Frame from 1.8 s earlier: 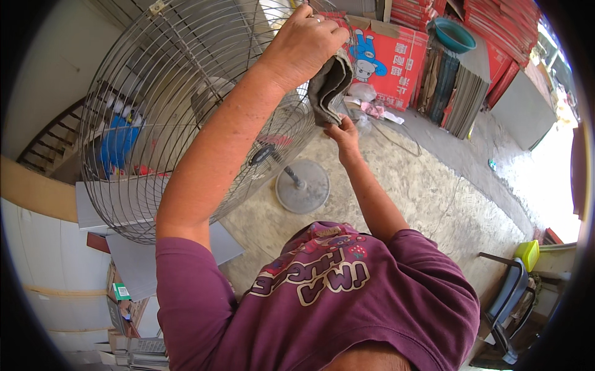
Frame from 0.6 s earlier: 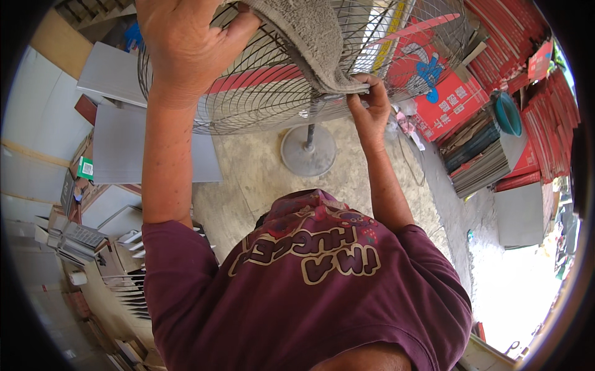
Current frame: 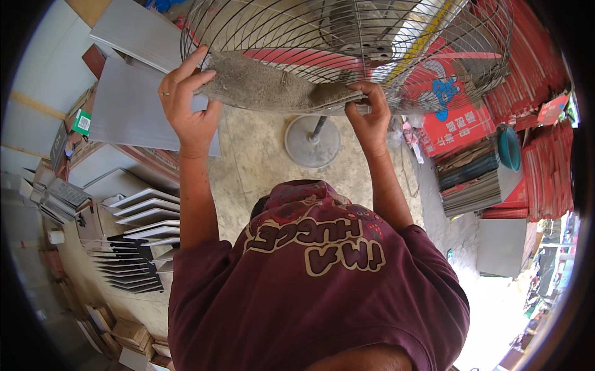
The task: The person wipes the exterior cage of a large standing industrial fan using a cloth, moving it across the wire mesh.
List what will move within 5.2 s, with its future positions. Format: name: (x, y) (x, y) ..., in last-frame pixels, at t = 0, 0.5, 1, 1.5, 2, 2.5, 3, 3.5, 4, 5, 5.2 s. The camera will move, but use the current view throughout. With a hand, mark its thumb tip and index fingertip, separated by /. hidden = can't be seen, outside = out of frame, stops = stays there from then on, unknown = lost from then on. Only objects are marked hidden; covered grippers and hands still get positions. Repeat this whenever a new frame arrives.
grey folded cloth: (274, 88) (279, 119) (276, 119) (243, 124) (229, 123) (223, 112) (238, 74) (303, 34) (408, 27) (461, 86) (457, 94)
left hand: (212, 88)/(215, 72) (228, 116)/(222, 109) (250, 143)/(253, 139) (264, 151)/(262, 137) (257, 140)/(261, 134) (254, 133)/(257, 124) (255, 129)/(254, 108) (281, 121)/(280, 99) (328, 105)/(325, 83) (426, 108)/(424, 97) (426, 110)/(424, 101)
right hand: (353, 102)/(355, 88) (346, 115)/(345, 101) (296, 97)/(288, 82) (229, 97)/(213, 85) (197, 95)/(187, 88) (187, 72)/(175, 59) outside outside outside (506, 74)/(509, 72) (499, 86)/(501, 85)

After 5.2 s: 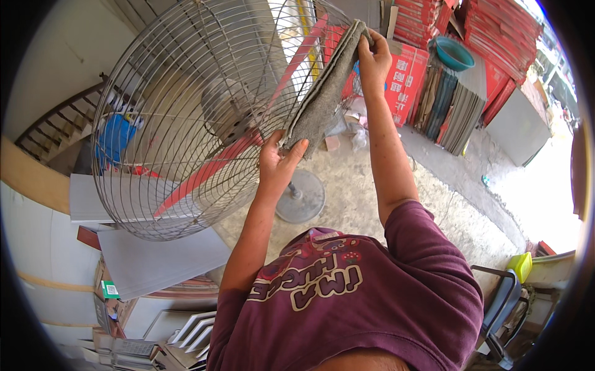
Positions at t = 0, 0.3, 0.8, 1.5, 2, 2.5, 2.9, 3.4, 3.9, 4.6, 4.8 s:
grey folded cloth: (326, 93) (329, 117) (330, 137) (353, 87) (290, 71) (187, 151) (203, 197) (241, 221) (237, 227) (242, 228) (257, 214)
left hand: (303, 140)/(299, 132) (309, 150)/(300, 142) (303, 142)/(305, 128) (344, 40)/(358, 34) (235, 39)/(240, 27) (132, 194)/(129, 175) (170, 246)/(160, 233) (255, 242)/(230, 219) (239, 228)/(239, 218) (224, 218)/(234, 212) (247, 202)/(255, 198)
right hand: (362, 36)/(364, 31) (360, 80)/(364, 77) (356, 134)/(353, 129) (353, 114)/(355, 106) (321, 109)/(326, 97) (288, 121)/(289, 106) (266, 153)/(257, 139) (242, 205)/(228, 196) (236, 229)/(234, 198) (251, 247)/(257, 237) (261, 237)/(265, 232)

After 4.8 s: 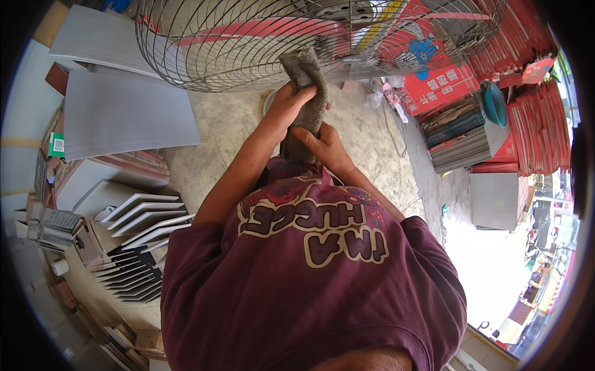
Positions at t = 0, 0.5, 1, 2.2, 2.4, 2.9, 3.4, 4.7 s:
grey folded cloth: (309, 104) (276, 120) (288, 117) (310, 112) (329, 88) (322, 103) (322, 116) (323, 116)
left hand: (311, 85)/(318, 87) (261, 95)/(271, 91) (280, 92)/(290, 92) (309, 100)/(313, 99) (326, 99)/(327, 90) (324, 103)/(324, 95) (330, 115)/(326, 103) (327, 120)/(324, 108)
right hand: (297, 131)/(296, 128) (276, 133)/(278, 119) (287, 123)/(289, 106) (320, 103)/(312, 102) (335, 100)/(326, 95) (338, 98)/(324, 95) (335, 99)/(324, 100) (332, 98)/(326, 100)

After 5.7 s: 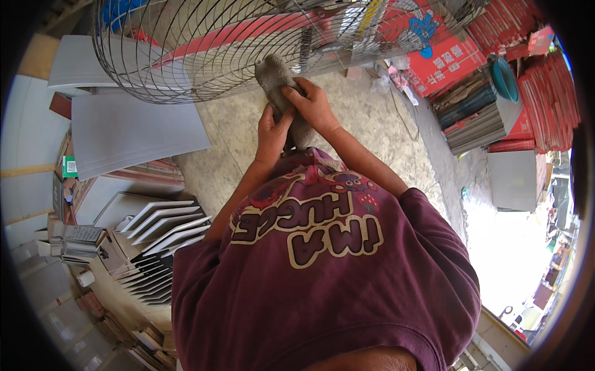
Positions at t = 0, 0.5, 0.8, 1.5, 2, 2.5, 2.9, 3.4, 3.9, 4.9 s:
grey folded cloth: (284, 96) (269, 91) (276, 112) (249, 108) (252, 113) (254, 117) (250, 100) (262, 81) (277, 103) (295, 72)
left hand: (292, 109)/(289, 98) (284, 110)/(277, 94) (285, 121)/(278, 107) (266, 124)/(257, 109) (263, 124)/(254, 109) (264, 125)/(254, 108) (264, 116)/(253, 97) (276, 109)/(264, 89) (282, 115)/(277, 101) (298, 90)/(292, 73)
right hand: (286, 92)/(291, 84) (277, 95)/(280, 81) (276, 107)/(279, 96) (253, 110)/(255, 97) (250, 111)/(255, 99) (250, 112)/(257, 98) (254, 99)/(260, 83) (271, 92)/(275, 75) (282, 99)/(285, 88) (302, 74)/(304, 69)

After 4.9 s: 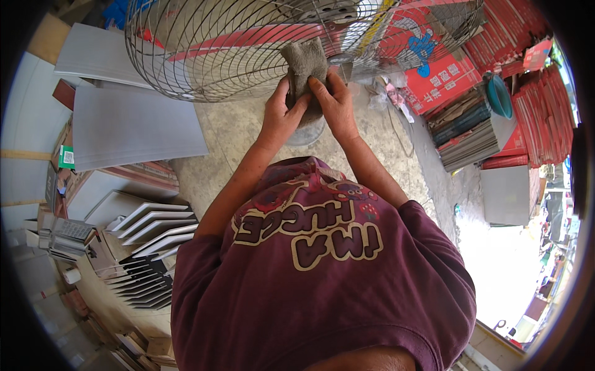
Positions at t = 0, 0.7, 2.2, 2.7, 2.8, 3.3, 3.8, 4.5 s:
grey folded cloth: (306, 78) (322, 79) (304, 110) (286, 86) (285, 102) (268, 89) (253, 102) (242, 102)
left hand: (307, 95)/(302, 79) (321, 98)/(317, 81) (309, 115)/(303, 99) (295, 107)/(286, 89) (291, 113)/(284, 97) (278, 113)/(269, 94) (264, 121)/(254, 104) (254, 120)/(245, 105)
right hand: (313, 80)/(314, 76) (328, 85)/(327, 82) (310, 101)/(310, 100) (295, 93)/(298, 85) (291, 100)/(295, 94) (277, 99)/(282, 87) (261, 111)/(268, 94) (250, 112)/(255, 96)

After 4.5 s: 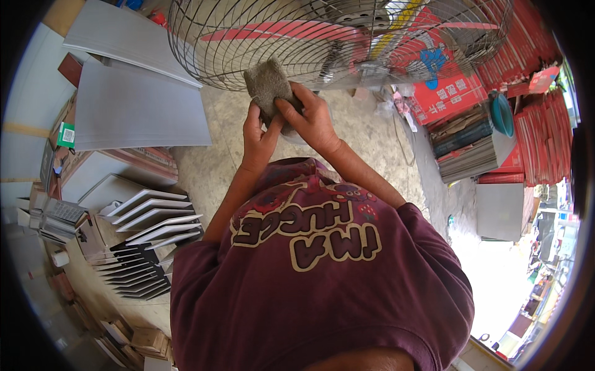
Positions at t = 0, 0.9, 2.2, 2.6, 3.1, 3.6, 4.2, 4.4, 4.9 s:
grey folded cloth: (272, 93) (303, 93) (331, 89) (353, 83) (345, 107) (345, 80) (332, 71) (328, 91) (317, 75)
left hand: (282, 113)/(274, 97) (305, 108)/(300, 93) (334, 104)/(330, 90) (348, 106)/(346, 87) (346, 116)/(343, 102) (347, 99)/(340, 83) (336, 98)/(330, 81) (333, 108)/(327, 93) (328, 100)/(319, 83)
right hand: (281, 104)/(286, 89) (308, 96)/(314, 94) (338, 92)/(339, 87) (359, 93)/(358, 84) (352, 104)/(351, 102) (352, 86)/(353, 81) (340, 84)/(343, 77) (335, 96)/(337, 93) (327, 88)/(331, 77)

